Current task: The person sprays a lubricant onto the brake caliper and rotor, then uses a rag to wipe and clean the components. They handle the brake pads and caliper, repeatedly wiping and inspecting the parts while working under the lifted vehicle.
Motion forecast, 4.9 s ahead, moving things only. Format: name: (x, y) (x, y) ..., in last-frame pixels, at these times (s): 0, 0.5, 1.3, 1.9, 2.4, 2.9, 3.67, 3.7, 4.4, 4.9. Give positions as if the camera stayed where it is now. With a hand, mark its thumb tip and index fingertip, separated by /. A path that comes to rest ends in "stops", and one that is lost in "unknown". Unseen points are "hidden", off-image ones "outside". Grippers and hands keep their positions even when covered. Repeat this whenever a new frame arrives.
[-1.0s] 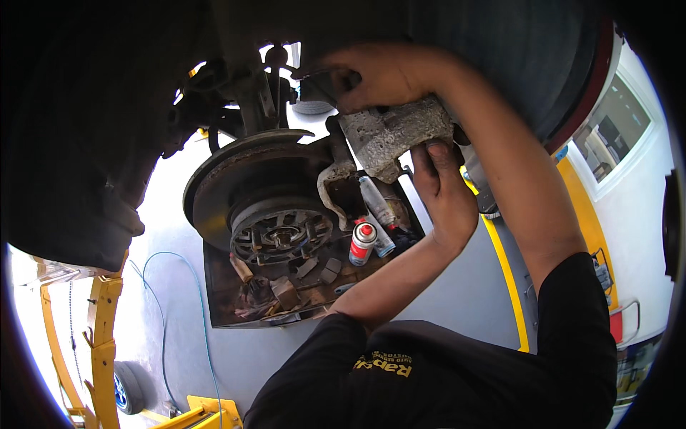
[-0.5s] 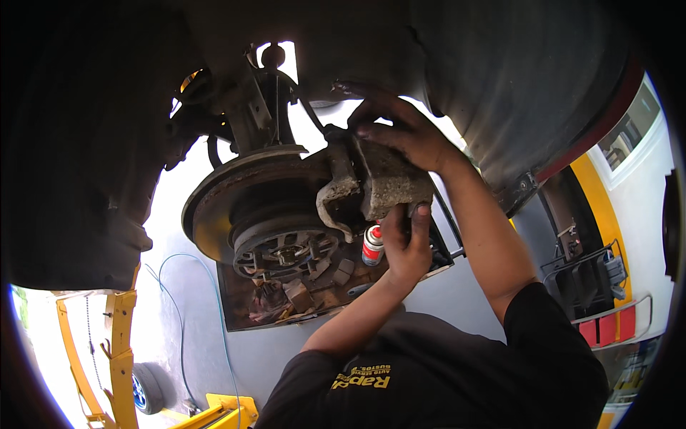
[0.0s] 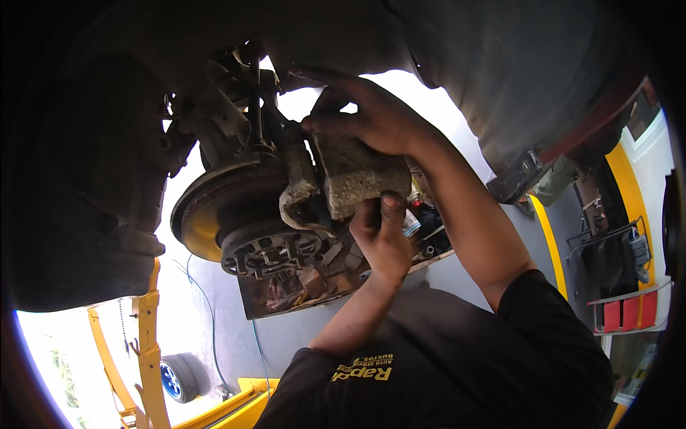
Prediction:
grey metal brake caliper: (360, 172) (358, 156) (358, 153) (354, 149) (343, 177) (341, 173) (339, 165) (340, 164) (348, 170) (351, 166)
left hand: (384, 188)/(393, 187) (384, 173)/(395, 194) (389, 174)/(401, 188) (393, 183)/(388, 178) (329, 218)/(281, 167) (329, 212)/(267, 175) (321, 219)/(315, 213) (321, 220)/(315, 214) (323, 223)/(317, 214) (319, 219)/(319, 200)
right hand: (308, 130)/(298, 75) (352, 110)/(340, 83) (349, 100)/(335, 75) (357, 90)/(347, 69) (330, 137)/(328, 102) (331, 132)/(310, 113) (321, 118)/(296, 106) (322, 116)/(296, 106) (337, 111)/(306, 107) (333, 113)/(311, 112)

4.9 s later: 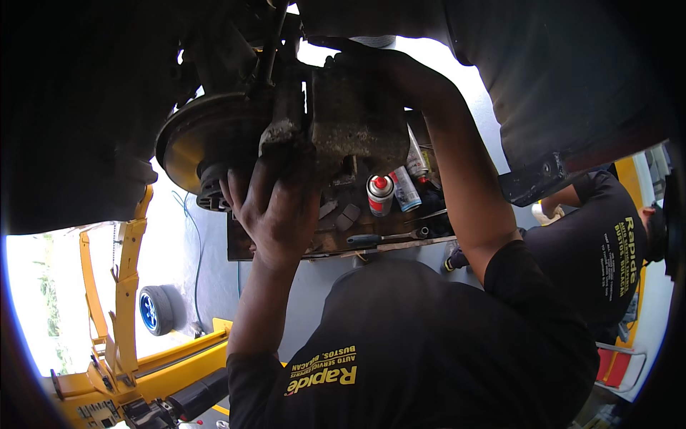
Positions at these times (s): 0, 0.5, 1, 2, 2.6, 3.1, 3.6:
grey metal brake caliper: (356, 120) (351, 105) (355, 110) (354, 106) (374, 89) (374, 101) (386, 68)
left hand: (308, 169)/(309, 147) (306, 151)/(292, 134) (316, 167)/(316, 151) (311, 159)/(314, 138) (328, 148)/(319, 125) (329, 155)/(326, 133) (319, 147)/(290, 113)
right hand: (348, 62)/(327, 60) (344, 57)/(325, 55) outside (342, 63)/(327, 44) (378, 34)/(359, 11) (392, 69)/(364, 49) (426, 4)/outside

